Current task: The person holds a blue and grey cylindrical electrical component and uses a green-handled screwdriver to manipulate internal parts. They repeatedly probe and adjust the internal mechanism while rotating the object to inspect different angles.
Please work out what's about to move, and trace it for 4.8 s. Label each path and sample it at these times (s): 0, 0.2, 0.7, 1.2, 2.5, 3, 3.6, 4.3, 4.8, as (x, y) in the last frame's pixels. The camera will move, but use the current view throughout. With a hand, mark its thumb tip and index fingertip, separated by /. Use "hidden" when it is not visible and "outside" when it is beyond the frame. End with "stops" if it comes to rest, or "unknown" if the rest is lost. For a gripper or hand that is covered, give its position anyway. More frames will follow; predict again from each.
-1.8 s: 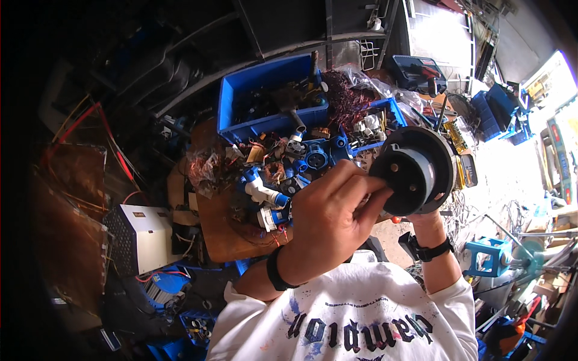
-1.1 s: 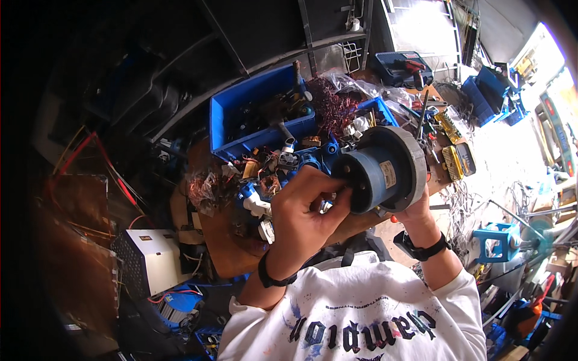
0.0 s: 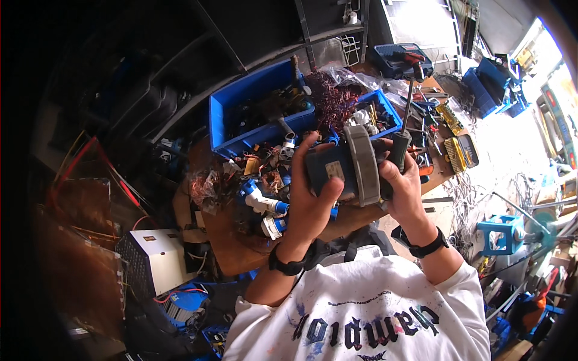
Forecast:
blue and grey cylindrical industrial plug: (352, 167) (346, 170) (333, 164) (283, 177) (302, 151) (311, 138) (325, 146) (318, 184) (331, 179)
green-handled screwdriver: (401, 140) (398, 142) (385, 148) (378, 173) (385, 173) (385, 173) (385, 173) (385, 173) hidden
left hand: (335, 176)/(315, 136) (324, 164)/(314, 145) (306, 166)/(300, 147) (254, 183)/(268, 168) (261, 151)/(280, 137) (269, 147)/(284, 120) (280, 147)/(304, 122) unknown
right hand: (384, 162)/(379, 142) (372, 171)/(375, 144) (386, 170)/(377, 135) (370, 176)/(369, 181) (422, 85)/(425, 79) (297, 204)/(350, 86) (316, 216)/(368, 78) (313, 260)/(396, 122) (324, 261)/(407, 118)

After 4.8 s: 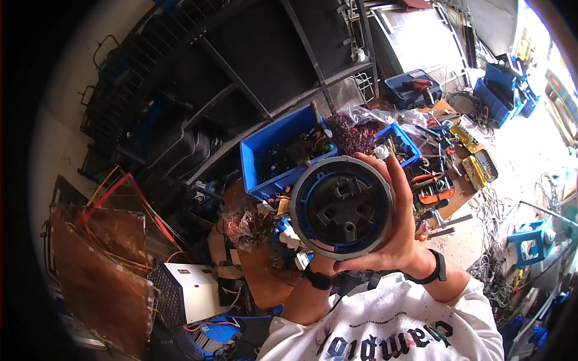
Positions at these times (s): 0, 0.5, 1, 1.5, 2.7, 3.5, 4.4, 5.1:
blue and grey cylindrical industrial plug: (341, 208) (351, 196) (345, 198) (341, 197) (394, 133) (384, 135) (377, 136) (377, 143)
right hand: (342, 273)/(394, 155) (351, 259)/(398, 138) (354, 270)/(394, 141) (349, 267)/(389, 142) (467, 130)/(416, 109) (446, 134)/(399, 123) (428, 135)/(392, 122) (413, 151)/(395, 132)

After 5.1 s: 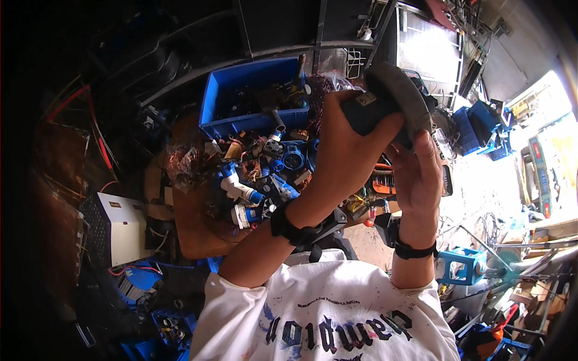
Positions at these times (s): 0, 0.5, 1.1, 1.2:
blue and grey cylindrical industrial plug: (388, 108) (400, 114) (409, 119) (410, 118)
left hand: (400, 120)/(363, 99) (406, 133)/(366, 98) (417, 145)/(376, 101) (415, 140)/(377, 101)
right hand: (426, 131)/(406, 107) (447, 138)/(420, 111) (451, 143)/(427, 119) (450, 144)/(427, 119)

